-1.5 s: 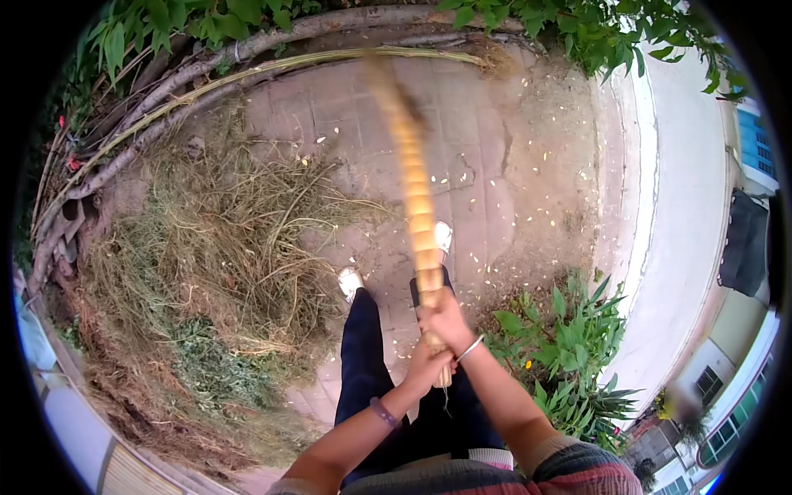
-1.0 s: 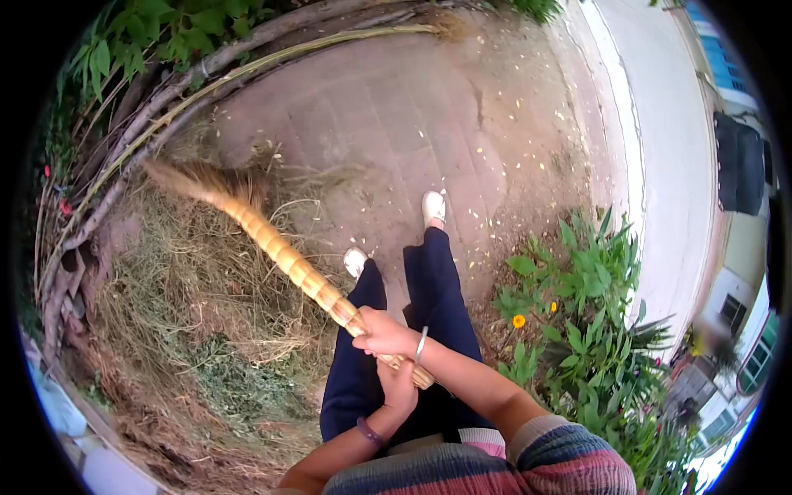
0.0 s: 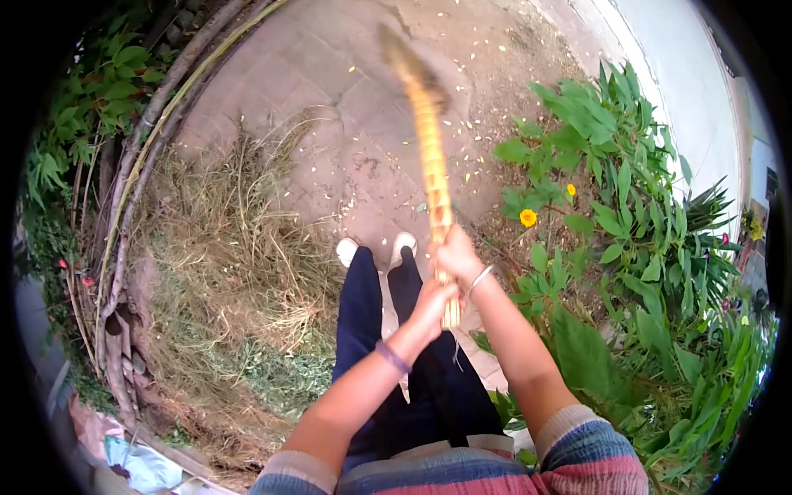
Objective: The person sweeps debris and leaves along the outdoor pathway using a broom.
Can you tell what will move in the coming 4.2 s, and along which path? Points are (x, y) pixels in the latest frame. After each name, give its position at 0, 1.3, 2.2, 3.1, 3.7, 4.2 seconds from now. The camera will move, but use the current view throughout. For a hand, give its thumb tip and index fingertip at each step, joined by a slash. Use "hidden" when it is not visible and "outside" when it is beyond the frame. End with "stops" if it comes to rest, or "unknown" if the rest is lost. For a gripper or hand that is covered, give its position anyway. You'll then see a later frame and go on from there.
yellow straw broom: (432, 161) (443, 228) (441, 323) (361, 327) (383, 364) (375, 398)
left hand: (459, 292)/(459, 286) (448, 347)/(450, 343) (414, 401)/(414, 395) (409, 431)/(407, 421) (422, 446)/(417, 436) (431, 452)/(428, 444)
right hand: (433, 246)/(438, 243) (431, 306)/(434, 303) (413, 367)/(413, 367) (383, 405)/(389, 398) (397, 423)/(402, 414) (406, 434)/(410, 427)

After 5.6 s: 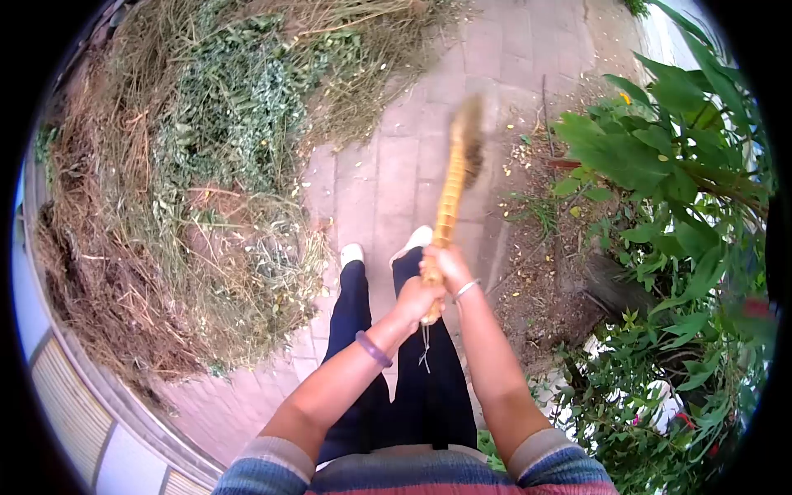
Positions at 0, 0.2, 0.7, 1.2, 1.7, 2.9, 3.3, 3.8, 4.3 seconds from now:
yellow straw broom: (452, 196) (321, 242) (147, 335) (346, 433) (460, 468) (487, 69) hidden hidden hidden
left hand: (442, 293)/(442, 292) (377, 361)/(374, 351) (288, 476)/(291, 447) (362, 494)/(377, 482) outside/(429, 494) (325, 145)/(424, 196) unknown
right hand: (425, 250)/(425, 253) (336, 319)/(340, 320) (244, 408)/(249, 403) (342, 446)/(340, 447) (432, 454)/(421, 457) (348, 89)/(330, 120) outside unknown

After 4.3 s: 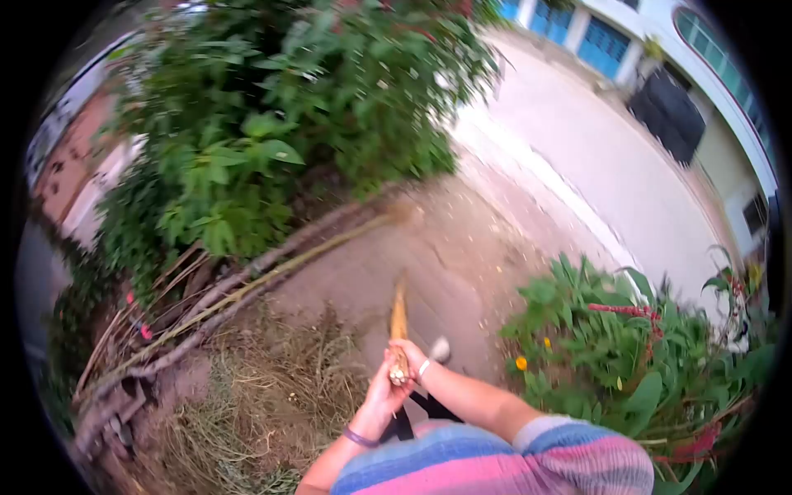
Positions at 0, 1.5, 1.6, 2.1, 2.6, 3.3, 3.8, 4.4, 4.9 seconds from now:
yellow straw broom: (398, 324) (484, 152) (478, 157) (489, 141) (482, 130) (525, 119) (538, 114) (512, 96) (499, 78)
left hand: (391, 356)/(401, 355) (504, 157)/(505, 164) (498, 161)/(499, 167) (516, 148)/(516, 150) (502, 129)/(506, 132) (546, 116)/(548, 120) (546, 114)/(549, 117) (517, 93)/(520, 96) (500, 76)/(502, 79)
right hand: (391, 340)/(388, 350) (485, 167)/(484, 170) (478, 170)/(478, 173) (499, 150)/(500, 152) (491, 139)/(492, 141) (535, 120)/(533, 124) (541, 119)/(540, 120) (515, 100)/(514, 100) (498, 83)/(497, 84)

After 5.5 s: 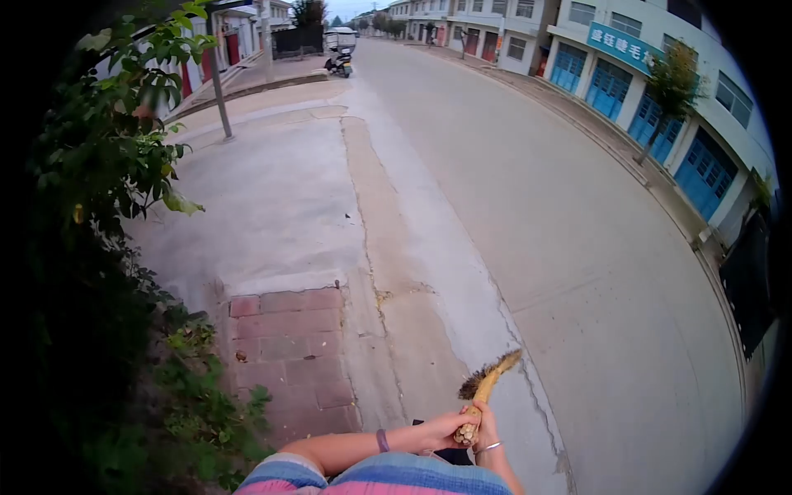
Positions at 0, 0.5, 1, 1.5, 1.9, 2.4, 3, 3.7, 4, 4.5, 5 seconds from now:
yellow straw broom: (483, 394) (481, 285) (456, 200) (446, 155) (429, 137) (422, 127) (399, 109) (353, 104) (329, 104) (298, 98) (268, 99)
left hand: (477, 417)/(480, 424) (496, 286)/(498, 290) (465, 197)/(468, 201) (448, 149)/(450, 151) (440, 133)/(442, 136) (427, 122)/(428, 123) (404, 103)/(406, 105) (356, 98)/(358, 99) (333, 97)/(335, 98) (303, 93)/(305, 94) (271, 96)/(274, 96)
right hand: (473, 400)/(467, 406) (484, 291)/(479, 297) (459, 211)/(457, 216) (445, 164)/(444, 166) (434, 140)/(433, 143) (423, 127)/(422, 130) (400, 113)/(400, 116) (355, 109)/(356, 110) (332, 110)/(333, 111) (300, 102)/(302, 102) (270, 103)/(272, 104)

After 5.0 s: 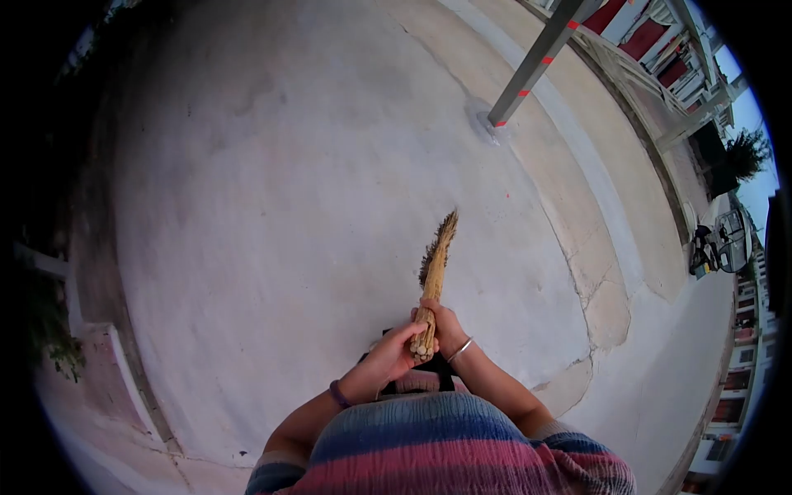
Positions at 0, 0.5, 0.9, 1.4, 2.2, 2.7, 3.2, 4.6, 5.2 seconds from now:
yellow straw broom: (432, 287) (383, 100) (320, 33) (285, 4) outside outside outside outside outside
left hand: (419, 324)/(433, 330) (376, 101)/(387, 108) (313, 33)/(322, 35) outside/(289, 2) outside outside outside outside outside
right hand: (424, 300)/(417, 309) (375, 119)/(370, 126) (318, 49)/(316, 55) (288, 12)/(285, 16) outside outside outside outside outside

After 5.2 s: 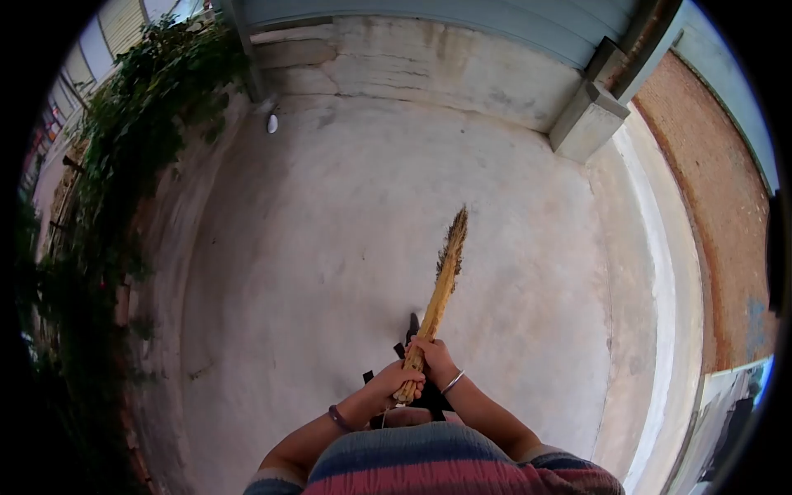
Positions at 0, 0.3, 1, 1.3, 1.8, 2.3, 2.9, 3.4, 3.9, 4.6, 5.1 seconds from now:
yellow straw broom: (436, 304) (446, 224) (334, 87) (294, 80) (276, 76) (258, 111) (261, 111) (276, 114) (296, 111) (235, 148) (220, 172)
white plastic cup: (272, 123) (272, 123) (272, 123) (272, 123) (272, 123) (248, 167) (251, 205) (251, 205) (251, 205) (251, 205) (235, 223)
left hand: (421, 374)/(421, 374) (445, 268)/(445, 272) (329, 99)/(330, 103) (299, 85)/(300, 89) (282, 76)/(282, 77) (280, 96)/(280, 100) (284, 92)/(284, 96) (294, 98)/(294, 102) (291, 108)/(292, 113) (242, 141)/(243, 143) (249, 140)/(249, 144)
right hand: (414, 336)/(412, 343) (429, 253)/(427, 262) (329, 110)/(329, 116) (294, 96)/(296, 99) (278, 85)/(280, 87) (268, 108)/(270, 107) (272, 105)/(273, 106) (285, 113)/(288, 112) (298, 127)/(304, 127) (245, 158)/(247, 158) (235, 159)/(234, 161)

